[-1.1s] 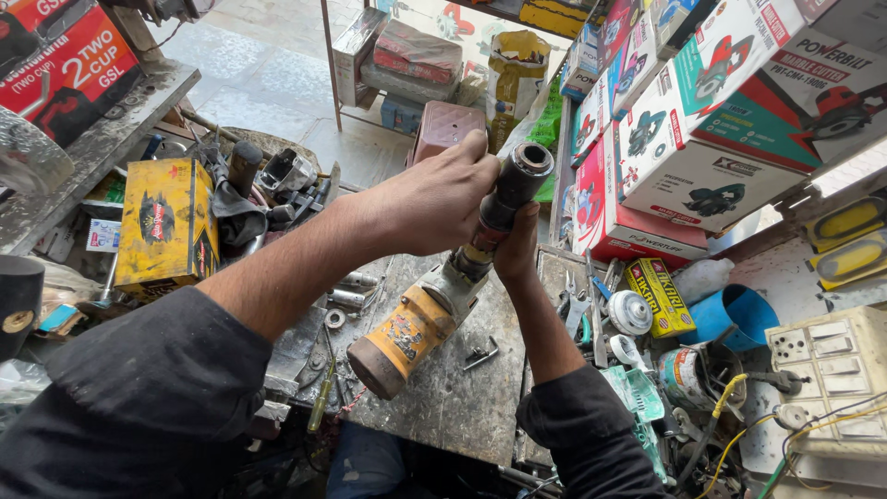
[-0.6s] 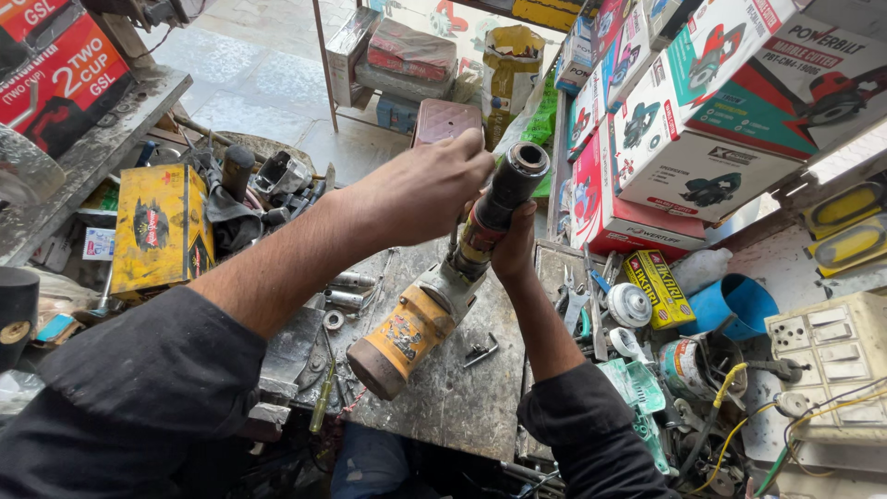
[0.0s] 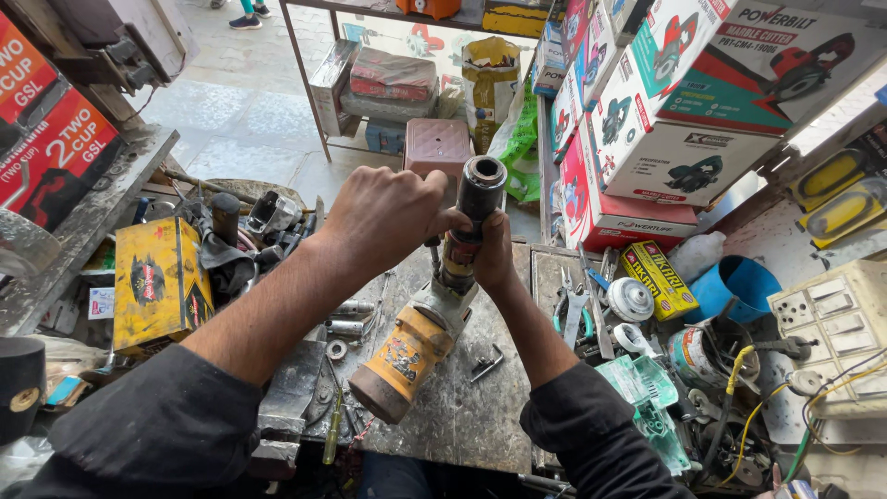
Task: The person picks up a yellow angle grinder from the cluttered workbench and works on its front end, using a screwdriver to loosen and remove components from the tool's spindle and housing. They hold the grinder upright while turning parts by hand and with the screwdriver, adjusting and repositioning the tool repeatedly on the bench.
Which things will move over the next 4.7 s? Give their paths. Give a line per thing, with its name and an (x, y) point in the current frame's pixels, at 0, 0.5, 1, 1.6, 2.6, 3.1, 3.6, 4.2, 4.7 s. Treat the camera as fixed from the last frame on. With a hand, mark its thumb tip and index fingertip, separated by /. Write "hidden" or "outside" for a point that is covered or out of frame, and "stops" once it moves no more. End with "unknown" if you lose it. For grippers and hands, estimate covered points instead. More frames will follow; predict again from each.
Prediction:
black-handled screwdriver: (432, 245) (435, 254) (437, 253) (428, 240) (428, 241) (430, 238) (361, 249) (388, 342) (405, 399)
left hand: (456, 222)/(416, 207) (458, 214)/(427, 206) (463, 213)/(459, 183) (452, 211)/(419, 202) (452, 212)/(411, 203) (456, 200)/(420, 204) (314, 163)/(336, 172) (439, 277)/(438, 271) (472, 341)/(471, 335)

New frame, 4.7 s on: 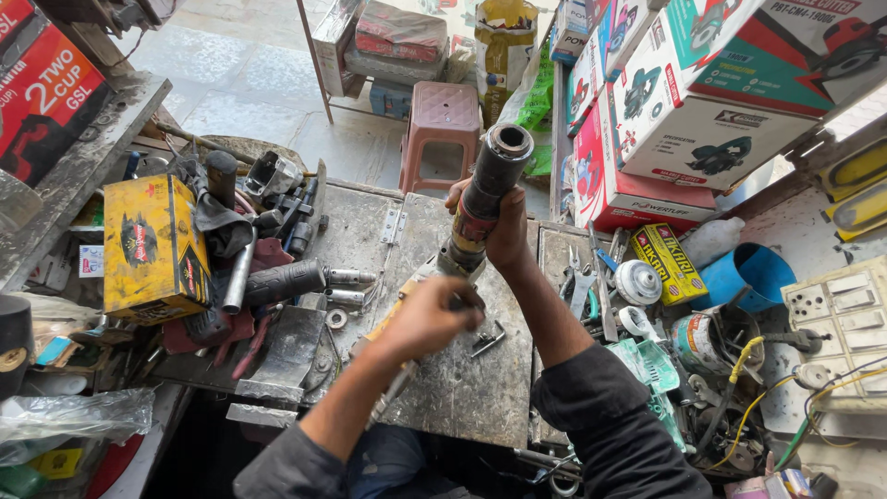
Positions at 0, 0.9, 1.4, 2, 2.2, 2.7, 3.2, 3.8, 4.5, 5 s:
yellow power tool with black barrel: (455, 266) (460, 268) (449, 277) (437, 282) (454, 269) (453, 262) (476, 251) (430, 252) (453, 273) (458, 289)
black-handled screwdriver: (405, 371) (429, 338) (440, 320) (452, 302) (509, 294) (529, 178) (465, 186) (499, 177) (566, 183) (572, 220)
left hand: (475, 317)/(474, 311) (474, 250)/(421, 205) (501, 194)/(464, 172) (503, 203)/(473, 178) (511, 147)/(487, 129) (483, 115)/(475, 126) (468, 140)/(458, 155) (469, 218)/(422, 183) (511, 251)/(493, 217) (511, 277)/(506, 229)
right hand: (529, 195)/(458, 200) (525, 194)/(456, 199) (464, 260)/(476, 235) (445, 321)/(477, 252) (498, 306)/(548, 240) (516, 194)/(590, 126) (454, 203)/(493, 119) (490, 191)/(539, 118) (555, 195)/(626, 132) (558, 232)/(633, 167)

